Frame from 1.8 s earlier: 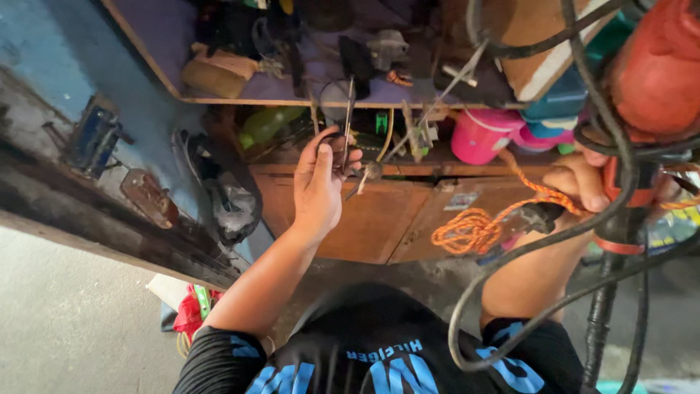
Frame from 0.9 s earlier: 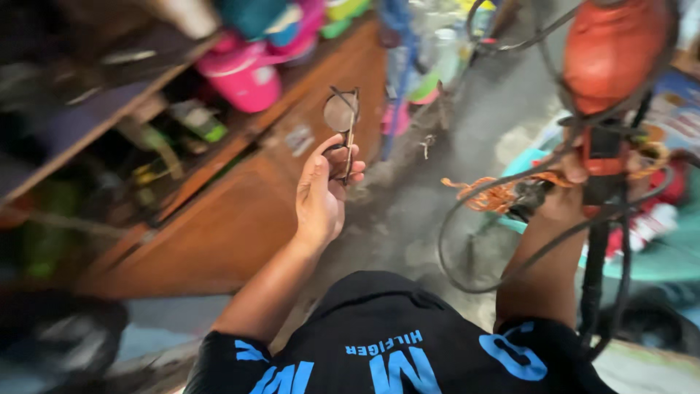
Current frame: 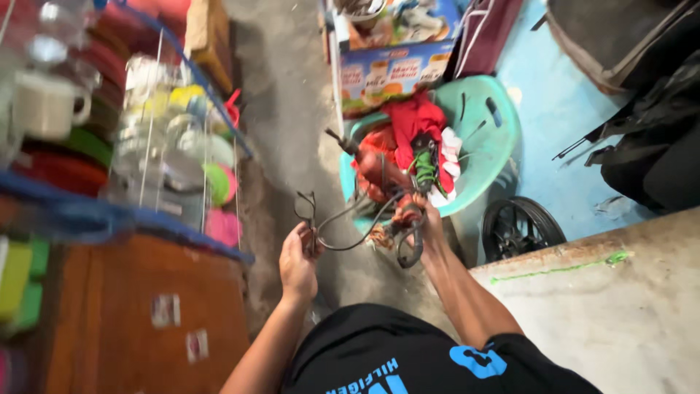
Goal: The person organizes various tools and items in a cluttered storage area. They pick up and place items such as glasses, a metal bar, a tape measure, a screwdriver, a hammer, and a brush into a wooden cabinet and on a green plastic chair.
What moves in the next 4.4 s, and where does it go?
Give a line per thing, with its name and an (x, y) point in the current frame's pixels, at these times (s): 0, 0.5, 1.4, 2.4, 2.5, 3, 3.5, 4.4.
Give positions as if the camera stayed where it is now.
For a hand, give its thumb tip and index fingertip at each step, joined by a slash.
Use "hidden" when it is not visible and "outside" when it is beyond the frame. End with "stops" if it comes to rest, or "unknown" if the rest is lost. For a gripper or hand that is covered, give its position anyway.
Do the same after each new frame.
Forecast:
black-framed eyeglasses: (308, 219) (306, 180) (344, 106) (353, 91) (350, 89) (363, 113) (386, 191) outside
red power drill with black cord and orange rope: (388, 186) (398, 192) (405, 163) (397, 174) (396, 173) (398, 172) (398, 172) hidden
left hand: (293, 237)/(304, 225) (286, 190)/(299, 187) (330, 104)/(339, 108) (348, 80)/(356, 91) (348, 77)/(356, 87) (360, 105)/(366, 113) (370, 183)/(377, 187) outside
right hand: (419, 198)/(409, 200) (411, 199)/(406, 197) (417, 129)/(417, 127) (413, 139)/(419, 150) (406, 139)/(409, 146) (383, 121)/(382, 121) (393, 192)/(393, 190) outside

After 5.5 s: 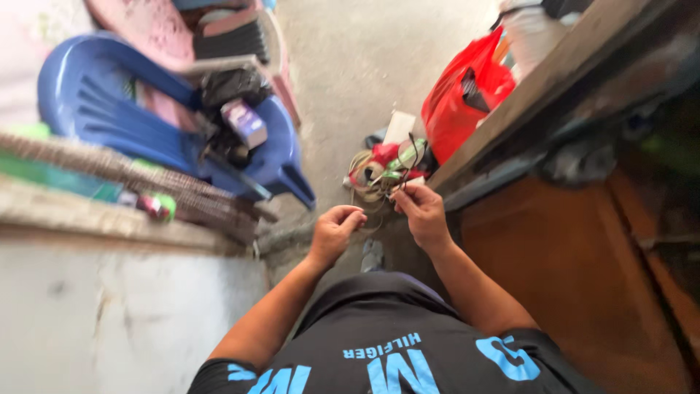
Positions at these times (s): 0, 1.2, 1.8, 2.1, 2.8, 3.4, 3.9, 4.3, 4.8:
black-framed eyeglasses: (406, 170) outside outside outside outside outside outside outside outside
left hand: (358, 213)/(361, 211) outside outside outside outside outside outside outside outside
right hand: (396, 191)/(394, 191) outside outside outside outside outside outside outside outside

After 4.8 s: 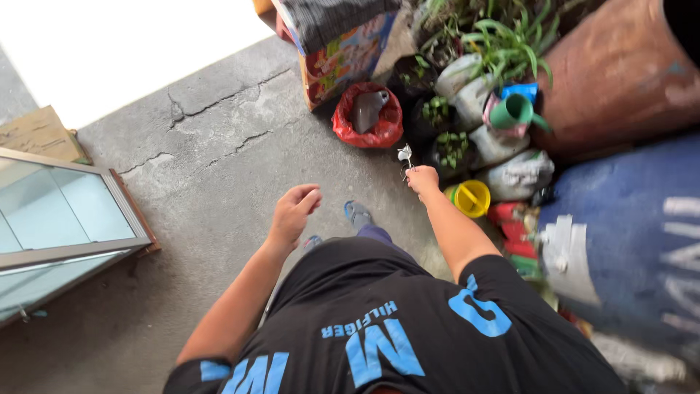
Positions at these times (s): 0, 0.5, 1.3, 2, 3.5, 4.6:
left hand: (313, 195)/(317, 190) (293, 206)/(295, 201) outside outside outside outside
right hand: (404, 170)/(405, 176) (364, 150)/(373, 151) outside outside outside outside

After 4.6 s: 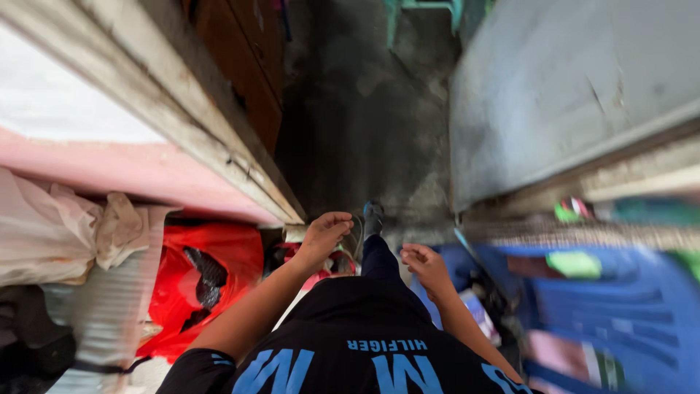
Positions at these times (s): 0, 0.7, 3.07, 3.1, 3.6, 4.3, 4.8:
L-shaped metal try square: hidden hidden outside outside (290, 24) outside outside
left hand: (346, 225)/(349, 217) (360, 67)/(359, 67) (287, 28)/(278, 32) (286, 21)/(277, 24) (276, 18)/(274, 19) outside outside
right hand: (406, 254)/(404, 247) (401, 49)/(395, 43) outside outside outside outside outside

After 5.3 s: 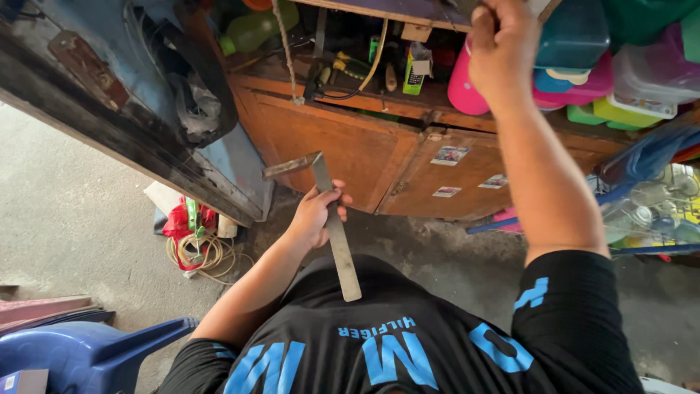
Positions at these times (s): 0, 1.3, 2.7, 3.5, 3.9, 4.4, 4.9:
L-shaped metal try square: (330, 210) (226, 305) (115, 293) (511, 362) (592, 359) outside outside
silver adjustable wrench: (479, 11) (184, 296) (109, 270) (543, 360) (625, 368) outside outside
left hand: (335, 190)/(338, 184) (220, 290)/(208, 284) (129, 305)/(144, 292) (433, 355)/(440, 348) (509, 316)/(515, 313) (567, 307)/(571, 308) (689, 329)/(690, 327)
right hand: (481, 5)/outside (238, 292)/(225, 291) (127, 328)/(124, 312) (487, 386)/(491, 369) (569, 367)/(571, 359) outside outside

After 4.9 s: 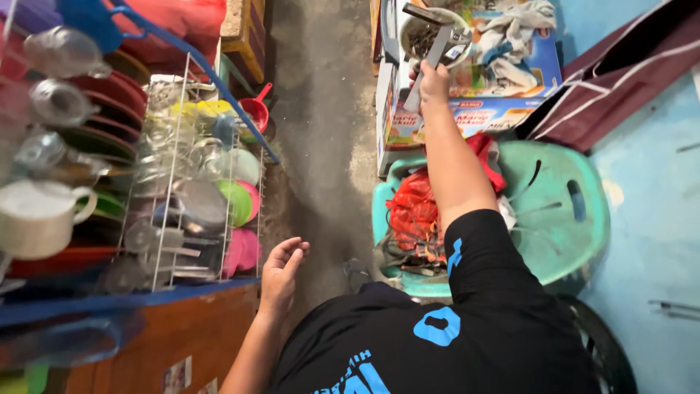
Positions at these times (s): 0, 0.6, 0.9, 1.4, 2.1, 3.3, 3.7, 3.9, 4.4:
left hand: (298, 252)/(298, 241) (300, 228)/(300, 220) (269, 290)/(267, 280) outside outside outside outside outside outside
right hand: (424, 56)/(420, 60) (439, 91)/(426, 94) (326, 198)/(318, 214) outside outside unknown

